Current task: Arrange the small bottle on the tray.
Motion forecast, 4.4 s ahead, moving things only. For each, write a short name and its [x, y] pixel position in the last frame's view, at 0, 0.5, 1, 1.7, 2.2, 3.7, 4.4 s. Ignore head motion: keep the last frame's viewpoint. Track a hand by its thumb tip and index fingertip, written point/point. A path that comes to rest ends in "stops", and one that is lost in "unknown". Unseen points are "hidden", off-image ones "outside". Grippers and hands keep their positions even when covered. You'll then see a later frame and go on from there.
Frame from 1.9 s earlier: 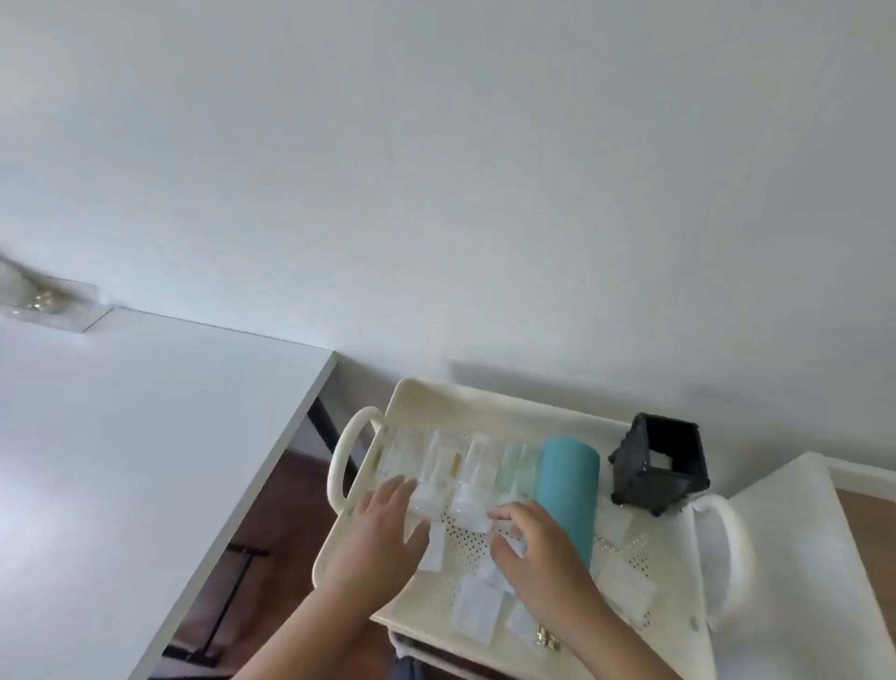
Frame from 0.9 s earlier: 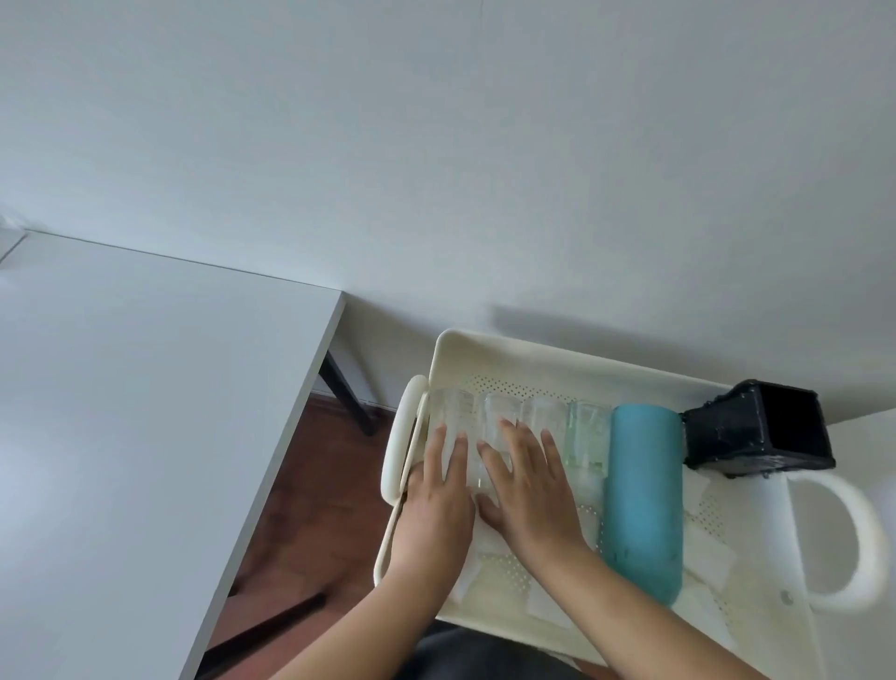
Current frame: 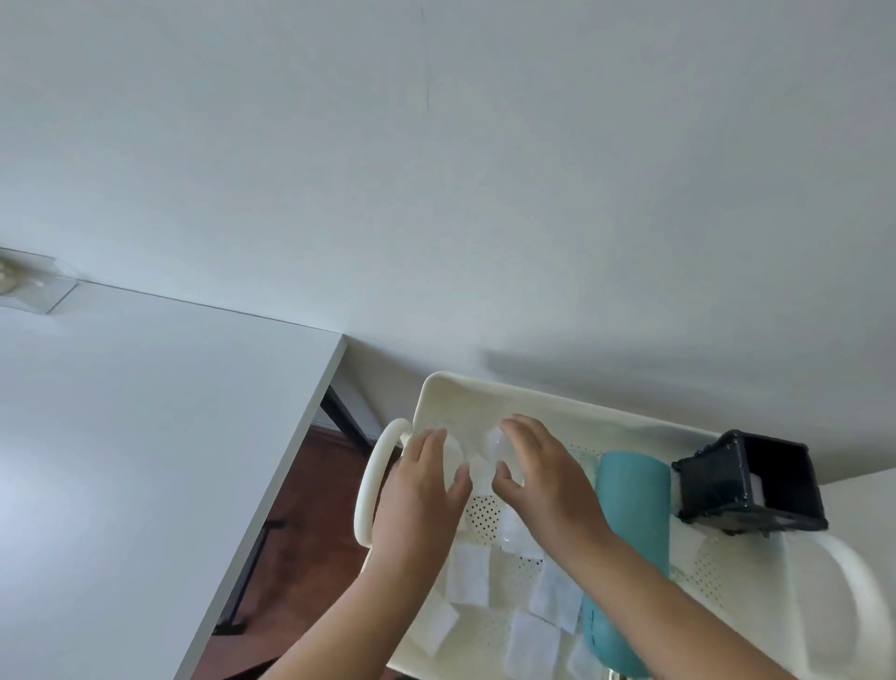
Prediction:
small clear bottle with white cap: [449, 453] [450, 410] [450, 402] stops
small clear bottle with white cap: [501, 447] [492, 415] stops
small clear bottle with white cap: [517, 530] [517, 530] [517, 530] [517, 530] [517, 530] [533, 468] [549, 453]
small greenish bottle with white cap: [584, 464] [584, 464] [584, 464] [584, 464] [584, 464] [571, 467] [599, 442]
left hand: [463, 465]/[444, 432] [463, 419]/[455, 367] [452, 406]/[461, 363] [452, 405]/[456, 352] [525, 505]/[525, 455] [528, 524]/[531, 472] [539, 461]/[555, 412]
right hand: [505, 465]/[501, 424] [496, 421]/[483, 383] [491, 416]/[502, 374] [491, 421]/[513, 376] [571, 513]/[572, 472] [564, 565]/[574, 501] [589, 442]/[585, 400]

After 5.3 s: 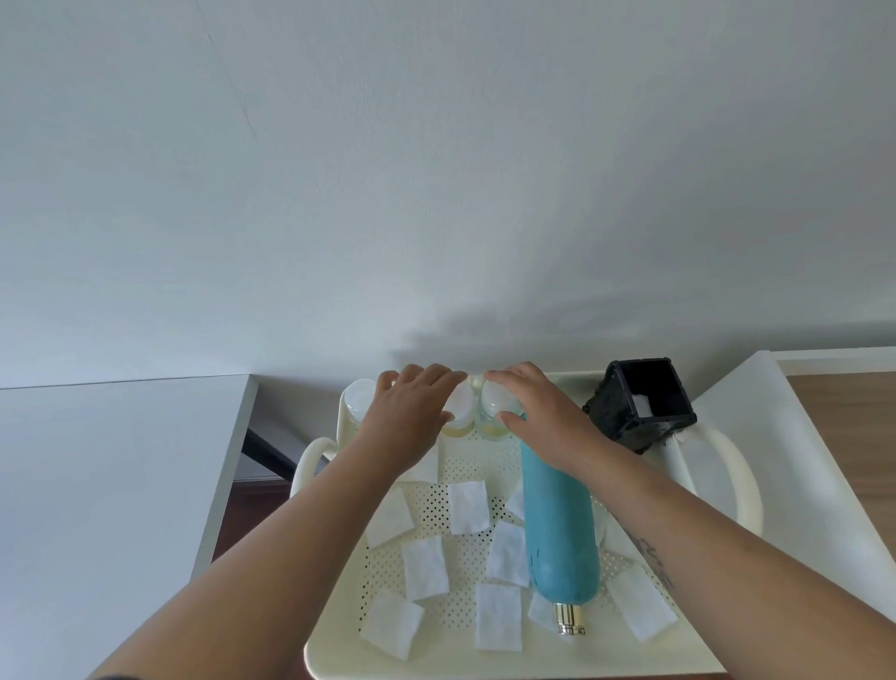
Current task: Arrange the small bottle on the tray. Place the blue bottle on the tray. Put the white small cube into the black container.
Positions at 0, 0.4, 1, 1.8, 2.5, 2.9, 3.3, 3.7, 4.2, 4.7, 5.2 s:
blue bottle with gold cap: [559, 516] [559, 516] [551, 488] [563, 487] [598, 461] [597, 418] [581, 396] [574, 390] [563, 381] stops
left hand: [450, 408]/[462, 367] [469, 421]/[477, 366] [514, 460]/[538, 418] [529, 538]/[584, 475] [579, 495]/[599, 411] [581, 453]/[582, 378] [571, 408]/[566, 345] [565, 398]/[560, 338] [538, 400]/[532, 346] [406, 469]/[404, 461] [377, 509]/[379, 496]
right hand: [501, 409]/[486, 370] [513, 425]/[514, 372] [531, 551]/[577, 499] [538, 557]/[606, 504] [624, 504]/[637, 456] [624, 428]/[641, 381] [620, 372]/[623, 333] [606, 371]/[603, 333] [603, 385]/[610, 345] [486, 474]/[480, 455] [471, 491]/[474, 474]

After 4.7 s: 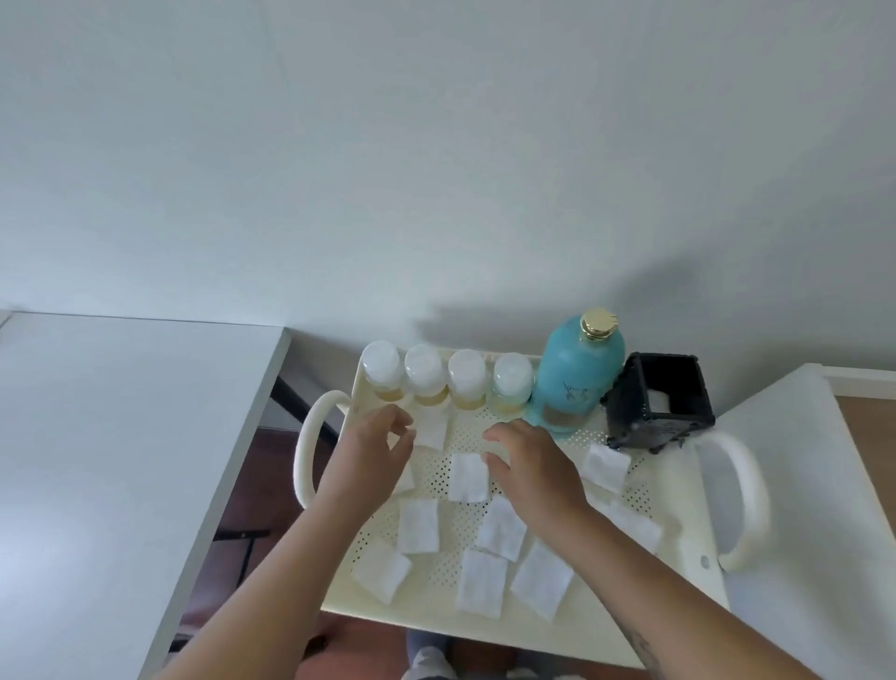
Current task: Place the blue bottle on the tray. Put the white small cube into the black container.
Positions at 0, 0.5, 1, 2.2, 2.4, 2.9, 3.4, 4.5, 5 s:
white square cotton pad: [469, 477] [467, 476] [459, 472] [672, 386] [666, 387] [669, 390] [686, 382] hidden hidden
white square cotton pad: [405, 478] [405, 478] [415, 462] [613, 415] [621, 416] [619, 415] [643, 416] [657, 373] [662, 389]
left hand: [410, 430]/[410, 423] [383, 465]/[386, 453] [399, 452]/[397, 448] [604, 404]/[592, 412] [611, 405]/[598, 415] [607, 403]/[594, 410] [631, 404]/[621, 414] [422, 424]/[402, 414] [422, 428]/[405, 423]
right hand: [487, 447]/[485, 428] [474, 463]/[479, 447] [472, 464]/[476, 463] [674, 359]/[672, 366] [671, 366]/[670, 368] [675, 394]/[663, 421] [674, 410]/[669, 403] [673, 393]/[673, 391] [645, 400]/[661, 422]

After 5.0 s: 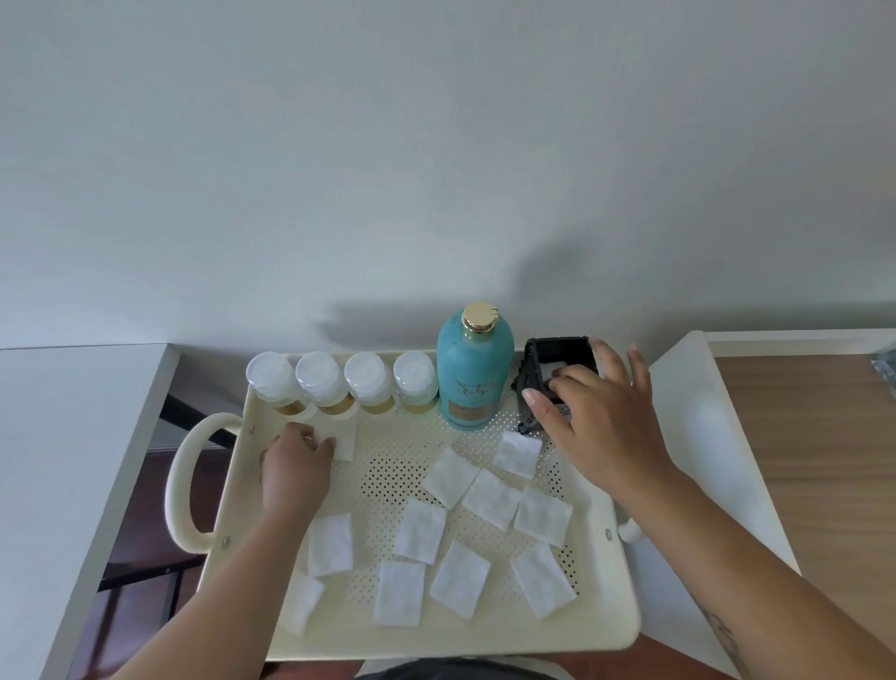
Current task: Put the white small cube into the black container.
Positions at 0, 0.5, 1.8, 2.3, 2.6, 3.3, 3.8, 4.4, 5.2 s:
white square cotton pad: [336, 439] [384, 448] [558, 362] [558, 374] [559, 376] [556, 380] [570, 384] hidden hidden
white square cotton pad: [449, 477] [449, 477] [449, 477] [457, 480] [456, 481] [456, 454] [517, 433] [569, 362] [561, 375]
left hand: [329, 438]/[312, 435] [379, 446]/[370, 439] [446, 470]/[433, 457] [439, 469]/[437, 463] [435, 470]/[439, 471] [441, 449]/[433, 440] [507, 434]/[504, 434] [478, 448]/[472, 446] [481, 480]/[471, 467]
right hand: [536, 388]/[559, 406] [553, 392]/[560, 398] [580, 360]/[581, 368] [583, 367]/[578, 373] [586, 372]/[579, 371] [567, 387]/[572, 426] [535, 429]/[536, 426] [588, 351]/[584, 363] [569, 392]/[572, 405]

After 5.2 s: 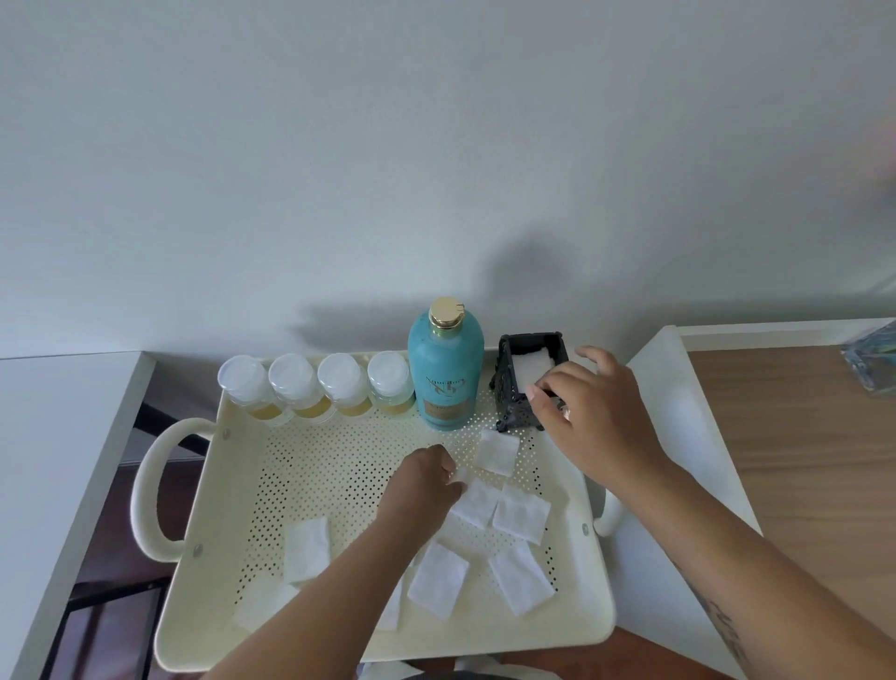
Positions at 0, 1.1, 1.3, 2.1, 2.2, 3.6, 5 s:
white square cotton pad: [476, 501] [471, 449] [482, 426] [531, 361] [536, 356] [530, 367] hidden
white square cotton pad: [307, 548] [307, 548] [307, 548] [307, 548] [307, 548] [303, 552] [535, 360]
left hand: [459, 480]/[450, 467] [454, 441]/[448, 431] [460, 427]/[455, 420] [377, 459]/[373, 450] [359, 470]/[354, 464] [320, 508]/[313, 507] [404, 508]/[405, 491]
right hand: [540, 387]/[545, 400] [549, 385]/[544, 393] [513, 423]/[514, 400] [556, 361]/[554, 358] [559, 355]/[556, 354] [515, 388]/[534, 391] [552, 349]/[555, 360]

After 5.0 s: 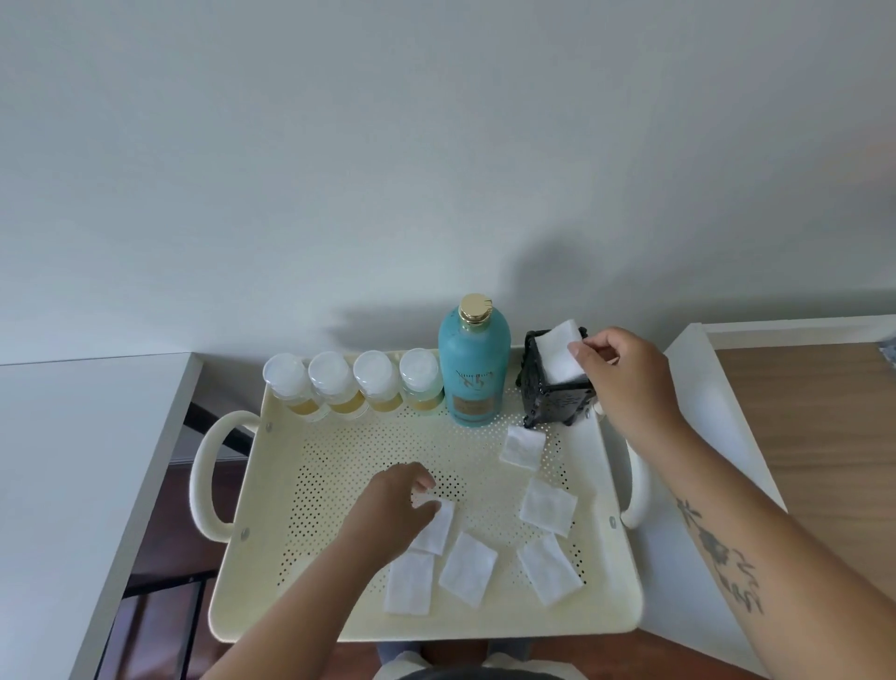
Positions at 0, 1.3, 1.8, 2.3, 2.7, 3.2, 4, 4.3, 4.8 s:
white square cotton pad: [434, 524] [459, 459] [450, 464] [398, 488] [388, 507] [416, 478] [557, 354] [558, 357] [555, 364]
white square cotton pad: [311, 592] [311, 592] [311, 592] [311, 592] [315, 591] [340, 566] [454, 431] [453, 421] [461, 410]
left hand: [434, 498]/[435, 482] [449, 448]/[443, 449] [446, 454]/[439, 451] [318, 535]/[320, 526] [303, 570]/[314, 548] [334, 549]/[332, 544] [443, 430]/[438, 433] [443, 423]/[440, 426] [452, 411]/[451, 416]
right hand: [576, 343]/[579, 355] [552, 376]/[565, 385] [471, 459]/[475, 461] [422, 476]/[423, 485] [410, 494]/[412, 501] [440, 469]/[441, 474] [576, 346]/[573, 349] [589, 345]/[589, 333] [539, 382]/[552, 382]

